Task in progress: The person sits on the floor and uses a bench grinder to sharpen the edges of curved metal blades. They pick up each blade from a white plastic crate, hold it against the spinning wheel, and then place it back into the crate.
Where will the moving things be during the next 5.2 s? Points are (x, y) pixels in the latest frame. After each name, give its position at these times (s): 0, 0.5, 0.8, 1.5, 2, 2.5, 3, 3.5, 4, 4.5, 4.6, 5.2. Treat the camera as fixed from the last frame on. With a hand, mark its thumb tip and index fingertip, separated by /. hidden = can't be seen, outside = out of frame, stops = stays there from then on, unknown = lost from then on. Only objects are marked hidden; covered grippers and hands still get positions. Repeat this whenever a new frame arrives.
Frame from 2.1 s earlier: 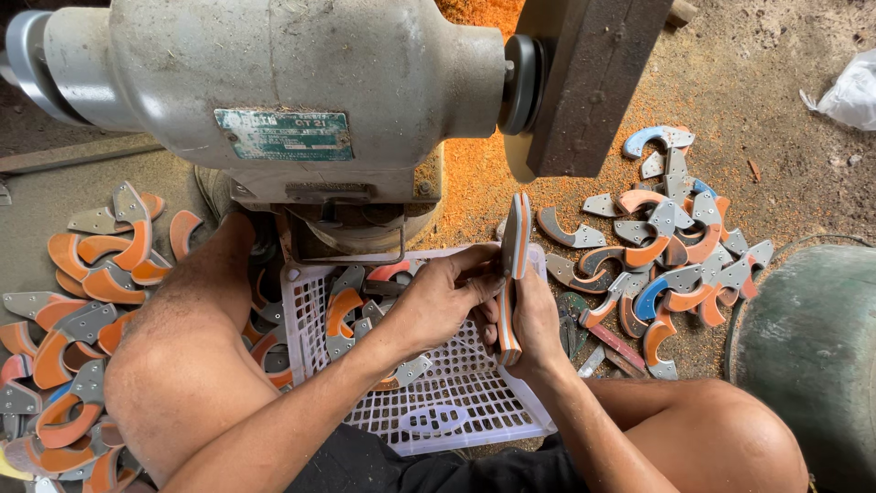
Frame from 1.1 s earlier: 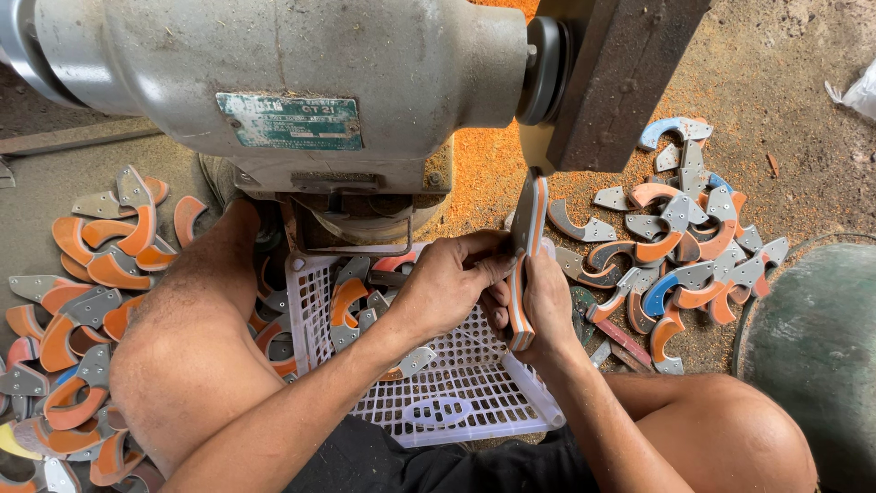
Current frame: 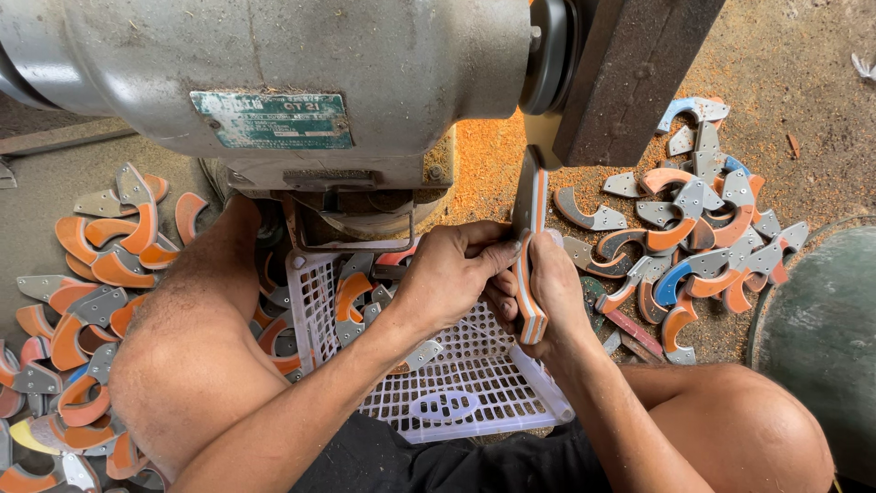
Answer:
curved orange and metal blade: (530, 240) (530, 237) (530, 233) (532, 226) (533, 221) (533, 216) (538, 210) (540, 208) (540, 207) (540, 204) stops
left hand: (517, 244)/(524, 250) (515, 242)/(524, 247) (516, 241)/(523, 249) (521, 234)/(524, 243) (523, 228)/(527, 237) (524, 222)/(529, 226) (525, 216)/(530, 224) (528, 211)/(532, 225) (528, 210)/(532, 225) (529, 208)/(533, 223) (530, 207)/(533, 224) (527, 199)/(534, 215)
right hand: (530, 232)/(518, 274) (535, 226)/(518, 266) (533, 223)/(516, 262) (541, 208)/(519, 257) (540, 202)/(521, 243) (540, 195)/(517, 239) (538, 195)/(517, 229) (537, 186)/(517, 221) (543, 187)/(519, 219) (548, 183)/(520, 217) (545, 181)/(517, 215) (547, 176)/(526, 211)

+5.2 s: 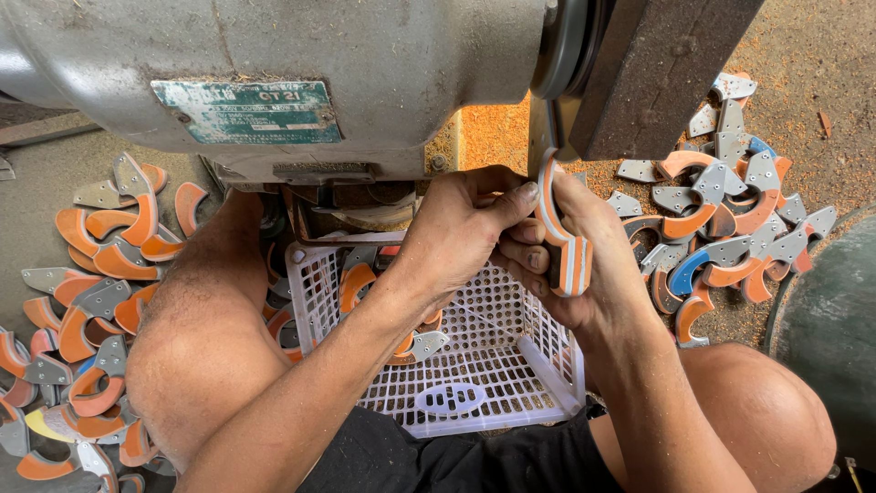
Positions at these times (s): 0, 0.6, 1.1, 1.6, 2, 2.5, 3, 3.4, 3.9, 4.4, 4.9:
curved orange and metal blade: (546, 188) (548, 183) (550, 181) (551, 178) (523, 228) (546, 262) (546, 236) (545, 222) (549, 177) (549, 171) (548, 166)
left hand: (532, 188)/(540, 205) (535, 181)/(545, 197) (539, 175)/(545, 190) (533, 171)/(543, 191) (503, 194)/(504, 188) (553, 316)/(549, 239) (550, 298)/(536, 277) (549, 279)/(533, 261) (555, 210)/(531, 245) (553, 196)/(527, 241) (548, 199)/(519, 240)
right hand: (553, 163)/(531, 200) (554, 159)/(536, 200) (550, 160)/(537, 193) (553, 162)/(537, 192) (540, 201)/(511, 227) (513, 304)/(510, 321) (514, 279)/(502, 292) (508, 253)/(494, 272) (520, 207)/(510, 240) (520, 200)/(509, 233) (517, 200)/(513, 229)

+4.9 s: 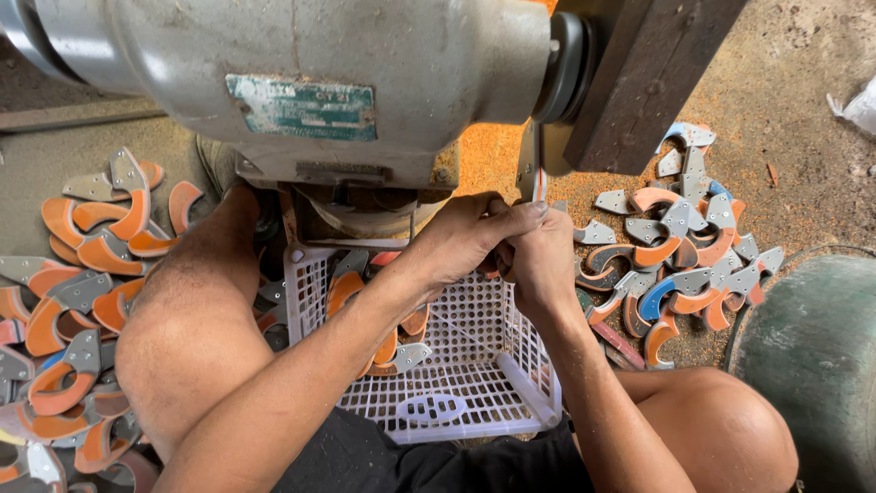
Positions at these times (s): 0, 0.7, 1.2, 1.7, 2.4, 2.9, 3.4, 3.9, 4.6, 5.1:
curved orange and metal blade: (534, 189) (43, 277) hidden hidden hidden hidden hidden hidden hidden hidden
curved orange and metal blade: hidden (463, 267) (458, 294) (507, 307) (535, 268) (540, 252) (542, 250) (539, 248) (539, 242) (541, 236)
left hand: (535, 214)/(507, 252) (78, 284)/(49, 257) (127, 359)/(105, 359) (417, 333)/(413, 304) (527, 299)/(530, 312) (527, 274)/(538, 304) (528, 273)/(542, 298) (526, 270)/(541, 293) (526, 266)/(538, 289) (528, 261)/(539, 284)
right hand: (506, 218)/(502, 243) (471, 282)/(468, 252) (472, 309)/(474, 300) (497, 356)/(496, 336) (505, 296)/(498, 323) (510, 282)/(514, 321) (509, 282)/(516, 321) (509, 279)/(510, 315) (507, 273)/(519, 314) (509, 267)/(517, 306)

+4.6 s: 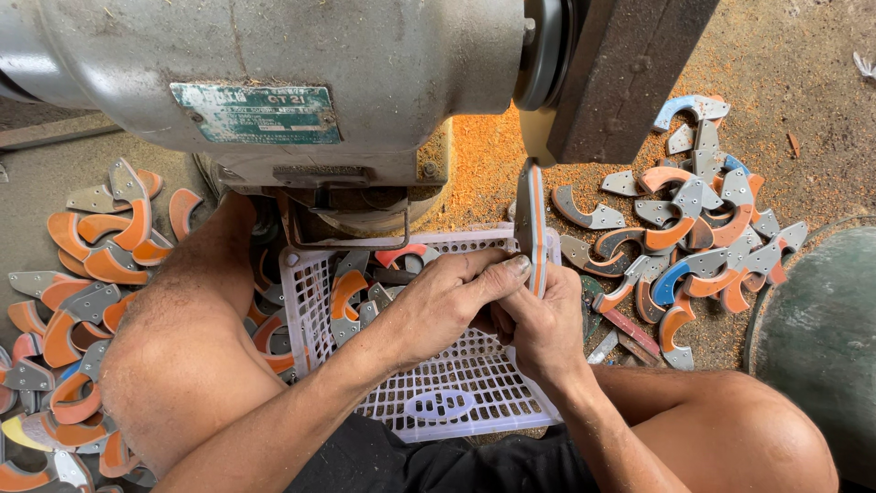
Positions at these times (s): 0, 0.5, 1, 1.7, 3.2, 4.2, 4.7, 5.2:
curved orange and metal blade: (532, 234) (534, 228) (534, 222) (533, 211) (535, 192) (515, 267) (530, 279) (532, 261)
left hand: (515, 264)/(533, 285) (517, 257)/(533, 280) (517, 248)/(529, 278) (516, 235)/(531, 264) (513, 200)/(527, 245) (504, 239)/(494, 235) (514, 267)/(521, 246) (515, 265)/(529, 258)
right hand: (499, 269)/(512, 312) (501, 262)/(510, 304) (501, 254)/(511, 297) (501, 242)/(511, 280) (503, 209)/(504, 245) (533, 262)/(515, 257) (541, 251)/(503, 273) (551, 235)/(515, 269)

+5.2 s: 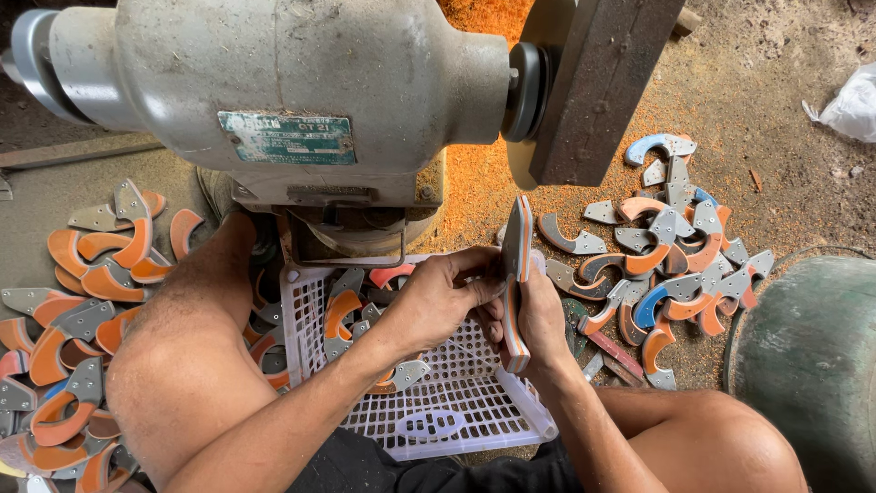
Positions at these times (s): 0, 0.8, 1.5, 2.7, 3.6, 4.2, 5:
curved orange and metal blade: (516, 278) (513, 271) (513, 263) (512, 254) (511, 250) (515, 245) (515, 239)
left hand: (501, 280)/(513, 275) (497, 270)/(510, 266) (501, 267)/(512, 257) (498, 257)/(507, 256) (499, 255)/(507, 254) (500, 249)/(507, 250) (502, 240)/(508, 246)
right hand: (532, 255)/(501, 286) (522, 246)/(497, 275) (518, 241)/(501, 278) (515, 237)/(504, 272) (515, 240)/(505, 270) (515, 235)/(505, 260) (514, 225)/(508, 254)

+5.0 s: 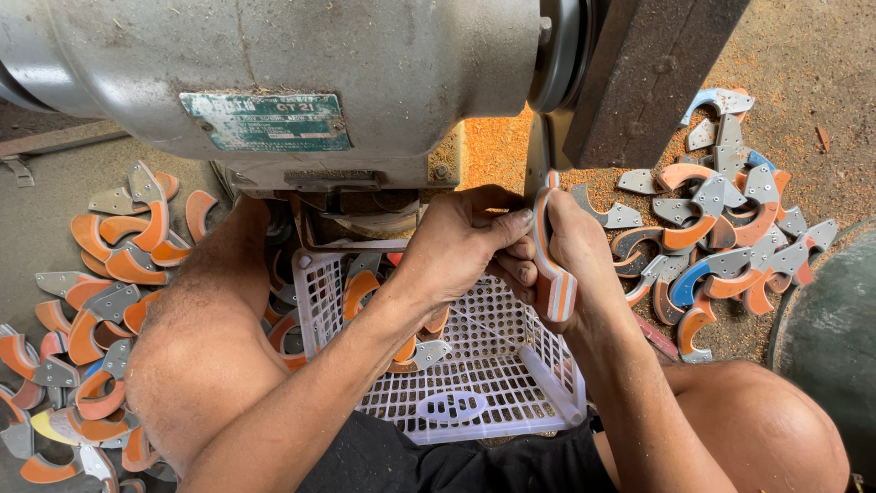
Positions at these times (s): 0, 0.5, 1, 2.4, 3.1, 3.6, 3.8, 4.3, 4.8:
curved orange and metal blade: (543, 211) (545, 206) (543, 202) (554, 195) (559, 186) (561, 183) (560, 183) (563, 181) (523, 243)
left hand: (528, 214)/(536, 219) (529, 210)/(534, 219) (525, 204)/(533, 213) (535, 192)/(542, 202) (542, 176)/(549, 193) (545, 173)/(550, 184) (544, 171)/(550, 188) (542, 168)/(548, 186) (512, 204)/(503, 194)
right hand: (543, 194)/(535, 229) (546, 182)/(532, 225) (548, 177)/(534, 220) (556, 166)/(544, 206) (563, 147)/(546, 190) (552, 160)/(546, 187) (550, 160)/(545, 185) (554, 155)/(548, 184) (534, 227)/(515, 235)

